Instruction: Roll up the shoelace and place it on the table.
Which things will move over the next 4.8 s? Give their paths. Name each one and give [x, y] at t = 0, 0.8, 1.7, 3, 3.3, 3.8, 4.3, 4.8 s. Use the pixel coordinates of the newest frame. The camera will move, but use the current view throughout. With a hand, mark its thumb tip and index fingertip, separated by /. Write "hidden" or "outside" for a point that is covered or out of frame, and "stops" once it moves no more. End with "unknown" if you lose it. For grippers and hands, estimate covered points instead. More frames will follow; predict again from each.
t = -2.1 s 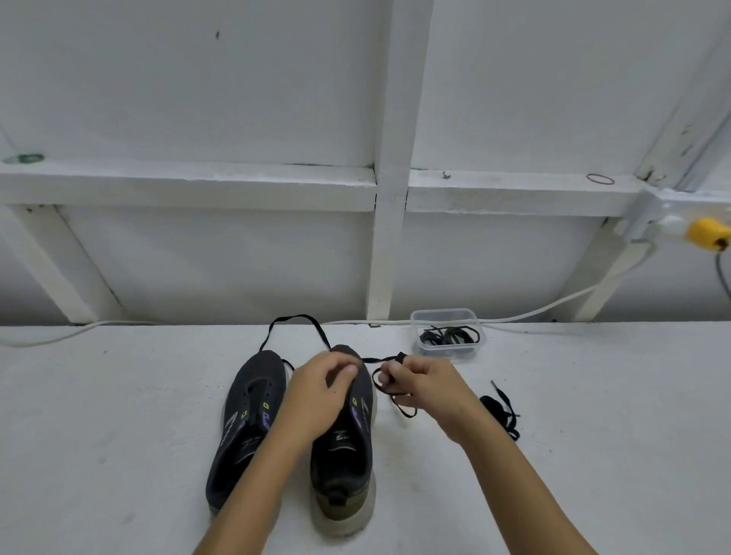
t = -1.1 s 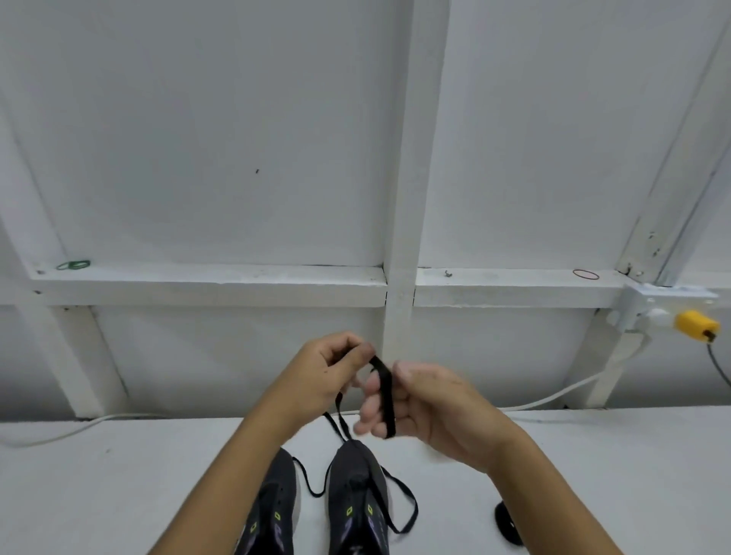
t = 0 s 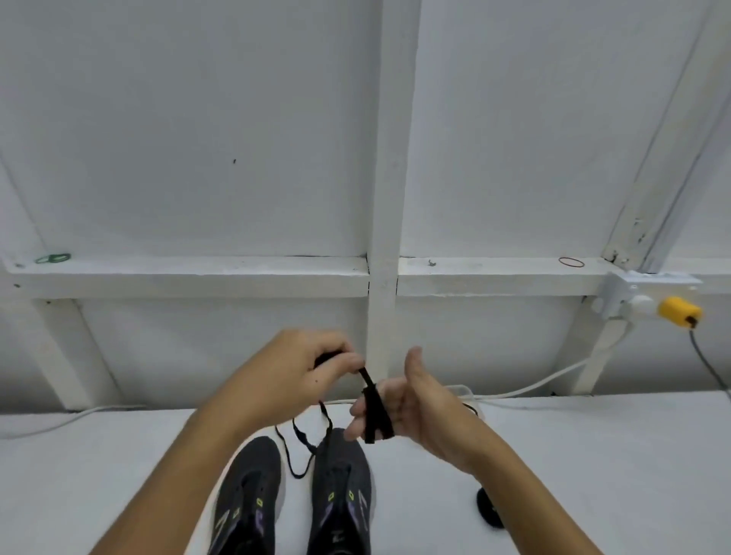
flat black shoelace: [376, 412] [385, 364] [351, 457] [355, 401] [373, 420] [405, 476] [423, 508] [435, 512]
left hand: [361, 359]/[358, 378] [379, 414]/[381, 447] [368, 403]/[360, 413] [359, 396]/[350, 409] [371, 383]/[381, 390] [392, 451]/[405, 460] [413, 491]/[419, 492] [430, 493]/[433, 489]
right hand: [403, 344]/[349, 415] [464, 323]/[349, 356] [394, 384]/[316, 464] [384, 347]/[324, 407] [403, 356]/[347, 421] [399, 435]/[416, 484] [426, 464]/[434, 505] [437, 461]/[457, 505]

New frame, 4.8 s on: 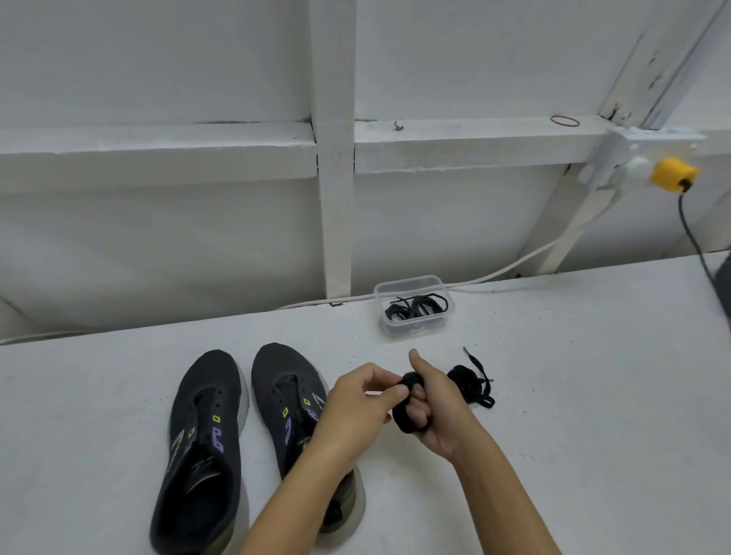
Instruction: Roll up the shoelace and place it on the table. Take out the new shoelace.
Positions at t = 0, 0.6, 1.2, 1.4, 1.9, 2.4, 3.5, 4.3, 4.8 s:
flat black shoelace: [408, 403] [423, 383] [419, 388] [414, 391] [411, 393] stops
dark gray left sneaker: [202, 452] [202, 452] [202, 452] [202, 452] [202, 452] [196, 470] [260, 472] stops
dark gray right sneaker: [299, 429] [299, 429] [299, 429] [299, 429] [299, 429] [294, 450] [335, 460] stops
round gray shoelace: [400, 310] [400, 310] [400, 310] [400, 310] [400, 310] [400, 310] [400, 310] [397, 310] [360, 273]
round gray shoelace: [428, 306] [428, 306] [428, 306] [428, 306] [428, 306] [428, 306] [428, 306] [407, 290] [390, 278]
left hand: [402, 386]/[405, 384] [424, 366]/[421, 365] [408, 375]/[407, 374] [403, 374]/[396, 384] [367, 351]/[368, 337] [170, 424]/[170, 402] [200, 438]/[202, 420] [194, 433]/[192, 415] [194, 433]/[191, 415]
right hand: [409, 354]/[431, 394] [441, 333]/[420, 377] [426, 381]/[424, 376] [426, 381]/[425, 391] [406, 369]/[406, 355] [314, 387]/[310, 363] [382, 362]/[379, 351] [393, 308]/[409, 306] [372, 260]/[367, 258]

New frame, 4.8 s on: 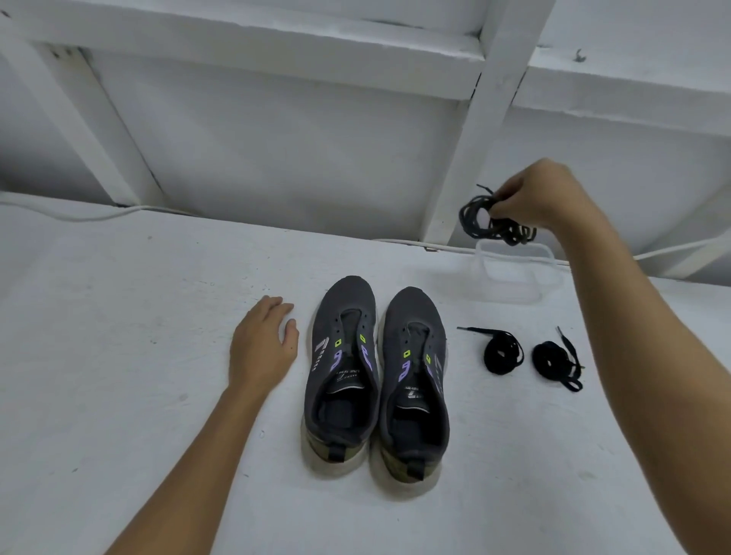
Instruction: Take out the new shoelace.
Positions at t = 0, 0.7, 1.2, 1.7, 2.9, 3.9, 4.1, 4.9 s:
round gray shoelace: [480, 217] [373, 272] [374, 270] [369, 272] [326, 233] [343, 231] [360, 222] [348, 258]
round gray shoelace: [512, 230] [387, 264] [395, 274] [397, 269] [412, 271] stops
left hand: [287, 326]/[286, 310] [287, 314]/[287, 309] [362, 258]/[357, 251] [349, 268]/[347, 259] [309, 220]/[316, 211] [346, 234]/[345, 229] [359, 237]/[359, 249] [312, 259]/[311, 281]
right hand: [497, 207]/[490, 204] [394, 270]/[387, 266] [395, 254]/[393, 257] [395, 265]/[404, 247] [357, 227]/[356, 213] [354, 224]/[351, 237] [376, 211]/[366, 229] [420, 244]/[418, 260]

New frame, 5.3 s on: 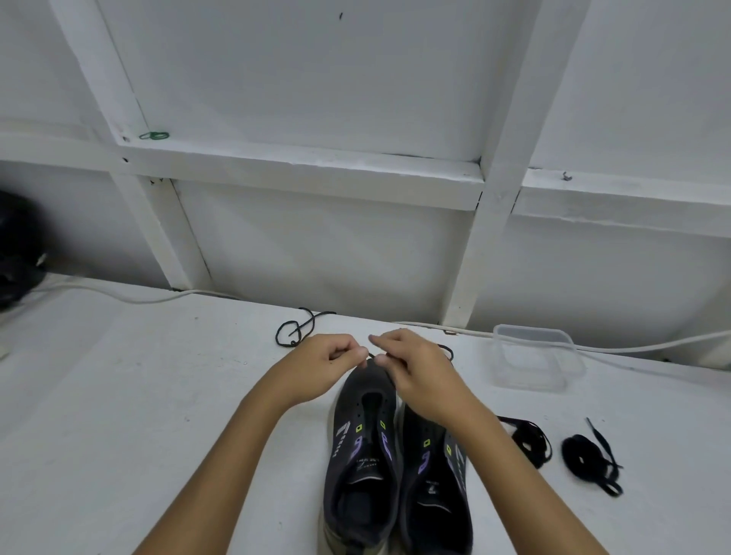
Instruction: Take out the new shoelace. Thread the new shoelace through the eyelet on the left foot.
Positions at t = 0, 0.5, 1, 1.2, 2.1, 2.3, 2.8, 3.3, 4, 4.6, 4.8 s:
round gray shoelace: [369, 355] [372, 350] [360, 358] [315, 319] [314, 343] [289, 329] [305, 340] [308, 344] [358, 334] [368, 343] [369, 342]
left hand: [365, 350]/[361, 370] [340, 350]/[339, 371] [316, 353]/[315, 376] [352, 360]/[350, 384] [255, 353]/[256, 382] [283, 351]/[283, 378] [254, 352]/[257, 379] [271, 362]/[277, 387] [325, 386]/[337, 388] [348, 405]/[351, 398] [345, 401]/[349, 404]
right hand: [380, 354]/[366, 341] [431, 366]/[420, 366] [445, 368]/[433, 369] [375, 372]/[357, 360] [384, 337]/[373, 344] [330, 338]/[316, 317] [374, 338]/[360, 333] [356, 348]/[338, 343] [388, 365]/[378, 343] [381, 394]/[370, 397] [375, 399]/[363, 403]

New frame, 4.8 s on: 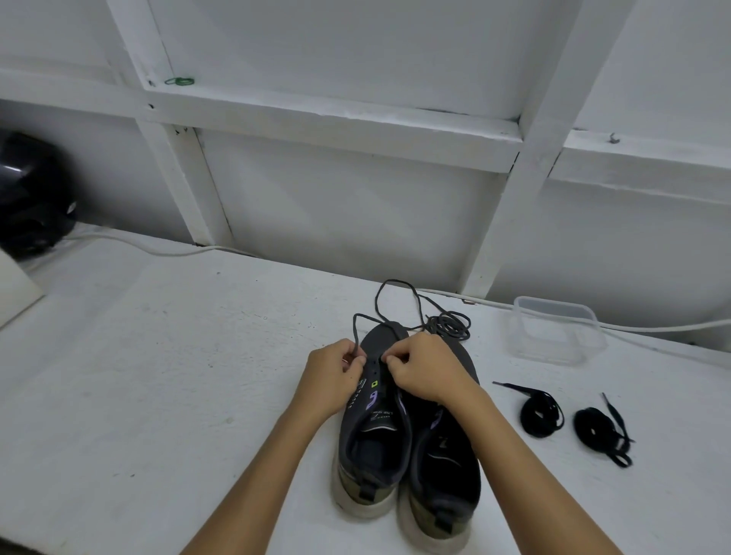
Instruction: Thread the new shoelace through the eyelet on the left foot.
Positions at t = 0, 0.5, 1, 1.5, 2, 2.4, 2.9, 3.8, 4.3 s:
left hand: [361, 358]/[365, 361] [361, 361]/[364, 363] [354, 354]/[361, 359] [357, 370]/[346, 346] [364, 370]/[356, 362] [345, 366]/[343, 344] [383, 340]/[387, 327] [358, 346]/[378, 347] [370, 358]/[374, 350]
right hand: [391, 358]/[379, 361] [376, 366]/[372, 358] [368, 359]/[359, 356] [358, 354]/[354, 356] [363, 354]/[361, 357] [367, 347]/[367, 353] [383, 320]/[381, 327] [406, 331]/[408, 330] [393, 349]/[392, 346]

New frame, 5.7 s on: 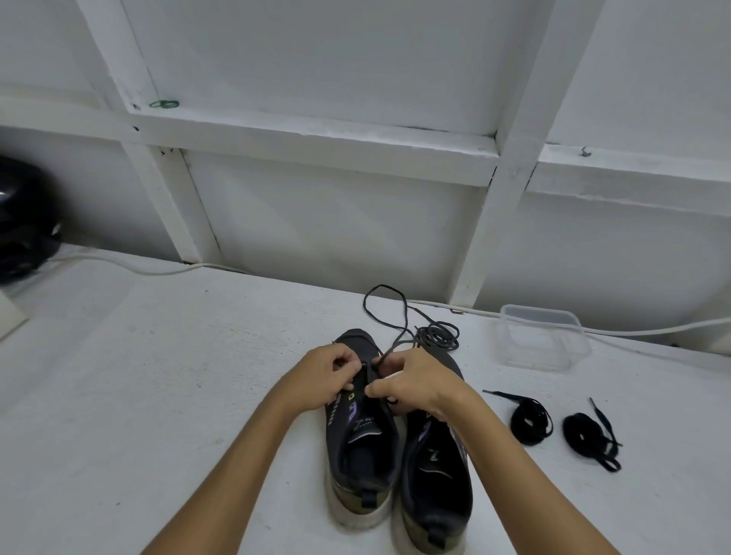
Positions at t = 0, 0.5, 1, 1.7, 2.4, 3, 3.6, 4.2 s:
dark gray left sneaker: [362, 427] [357, 426] [355, 427] [354, 427] [361, 430] [345, 412] stops
round gray shoelace: [388, 310] [389, 312] [383, 307] [382, 308] [380, 302] [383, 295] [366, 297] [368, 345]
left hand: [357, 362]/[358, 368] [334, 343]/[340, 353] [339, 340]/[344, 345] [344, 334]/[351, 329] [376, 378]/[336, 362] [347, 366]/[325, 367] [353, 364]/[319, 358] [355, 369]/[317, 357]
right hand: [364, 394]/[366, 377] [365, 387]/[381, 400] [349, 356]/[347, 358] [340, 352]/[334, 348] [348, 339]/[354, 351] [353, 218]/[349, 234] [352, 354]/[349, 345] [343, 317]/[340, 333]

